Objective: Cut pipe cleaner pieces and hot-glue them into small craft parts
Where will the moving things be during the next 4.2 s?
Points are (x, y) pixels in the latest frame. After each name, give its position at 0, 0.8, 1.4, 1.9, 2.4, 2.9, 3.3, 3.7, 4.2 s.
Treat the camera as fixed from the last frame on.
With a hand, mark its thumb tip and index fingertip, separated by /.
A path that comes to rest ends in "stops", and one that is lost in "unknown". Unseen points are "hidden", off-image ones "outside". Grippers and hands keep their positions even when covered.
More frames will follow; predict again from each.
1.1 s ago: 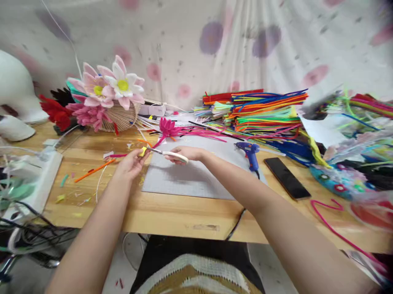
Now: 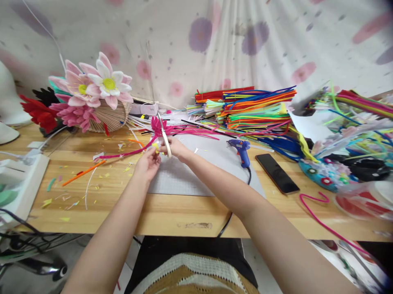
white-handled scissors: (165, 140) (168, 146) (166, 153) (163, 154) (156, 154) (168, 146) (201, 141) stops
small yellow craft piece: (156, 148) (165, 159) (139, 141) (141, 146) (134, 146) (127, 147) (158, 145) hidden hidden
left hand: (155, 148)/(154, 147) (163, 159)/(160, 151) (139, 145)/(137, 144) (141, 149)/(138, 146) (134, 150)/(130, 147) (127, 151)/(119, 154) (152, 147)/(144, 149) (163, 146)/(160, 147) (163, 151)/(164, 153)
right hand: (154, 150)/(162, 145) (167, 162)/(169, 154) (159, 161)/(166, 163) (155, 159)/(165, 163) (150, 162)/(160, 162) (161, 152)/(169, 152) (202, 144)/(210, 145) (205, 141)/(204, 138) (205, 142)/(204, 139)

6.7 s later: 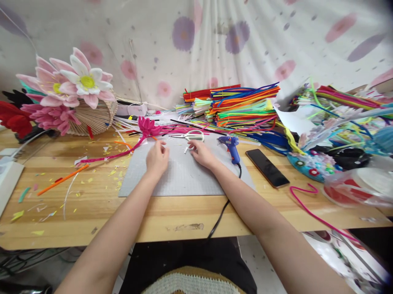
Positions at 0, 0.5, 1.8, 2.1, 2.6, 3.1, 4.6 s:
short white pipe cleaner piece: (186, 150) (186, 151) (177, 154) stops
left hand: (166, 148)/(166, 145) (181, 151)/(184, 145) (172, 154)/(174, 149) (172, 154)/(175, 146) (175, 153)/(177, 142) (176, 152)/(177, 144) (172, 152)/(170, 142)
right hand: (193, 151)/(188, 144) (197, 150)/(193, 144) (184, 156)/(179, 150) (185, 151)/(185, 144) (185, 150)/(187, 144) (187, 149)/(186, 143) (194, 151)/(190, 145)

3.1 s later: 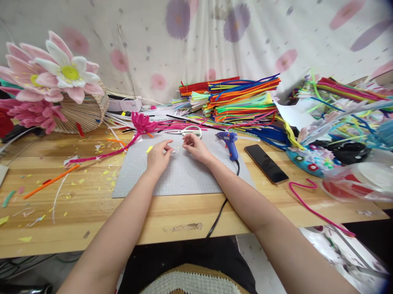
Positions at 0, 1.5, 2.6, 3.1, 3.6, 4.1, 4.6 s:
blue hot glue gun: (229, 140) (229, 140) (229, 140) (227, 139) (207, 133) (183, 135) (182, 137)
left hand: (172, 149)/(173, 141) (168, 150)/(166, 140) (166, 148)/(162, 137) (167, 151)/(162, 141) (169, 152)/(162, 141) (172, 153)/(167, 143) (172, 153)/(166, 143)
right hand: (183, 146)/(183, 140) (191, 148)/(187, 142) (211, 157)/(208, 155) (219, 144)/(224, 146) (195, 143)/(196, 140) (171, 147)/(177, 140) (170, 149)/(175, 142)

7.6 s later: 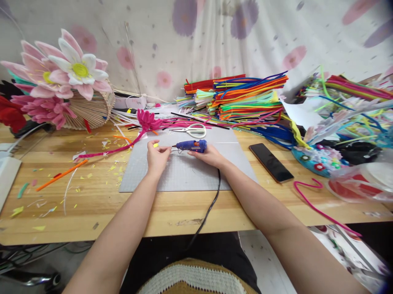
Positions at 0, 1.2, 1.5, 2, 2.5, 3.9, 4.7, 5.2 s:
blue hot glue gun: (193, 146) (228, 134) stops
short white pipe cleaner piece: (174, 150) (174, 150) (174, 150) (162, 146) (158, 137) (176, 153) stops
left hand: (172, 148)/(160, 142) (146, 139)/(135, 141) (145, 140)/(134, 141) (144, 141)/(134, 141) (144, 140)/(134, 141) (176, 153)/(169, 142) (178, 152)/(169, 142) (174, 149)/(162, 141)
right hand: (189, 153)/(188, 150) (220, 138)/(225, 138) (228, 150)/(239, 150) (161, 143)/(162, 140) (159, 138)/(163, 133) (180, 147)/(184, 138) (179, 148)/(183, 138) (179, 152)/(182, 139)

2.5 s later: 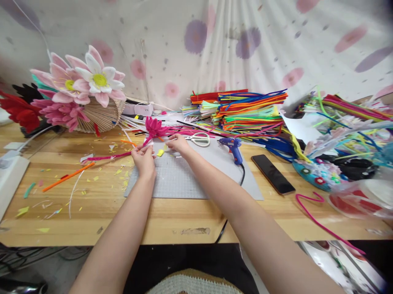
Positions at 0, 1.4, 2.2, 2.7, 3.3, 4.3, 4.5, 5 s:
short white pipe cleaner piece: (166, 144) (183, 160) (183, 161) (182, 159) (181, 159) (182, 159) (182, 159) hidden
left hand: (151, 146)/(141, 146) (181, 159)/(175, 149) (184, 159)/(175, 149) (180, 156)/(169, 147) (180, 157)/(169, 147) (180, 157)/(169, 148) (181, 157)/(170, 147) (184, 155)/(173, 146)
right hand: (166, 144)/(169, 140) (186, 154)/(190, 146) (186, 155)/(190, 146) (185, 159)/(188, 146) (184, 158)/(187, 147) (183, 159)/(186, 145) (183, 159)/(186, 145) (187, 155)/(191, 144)

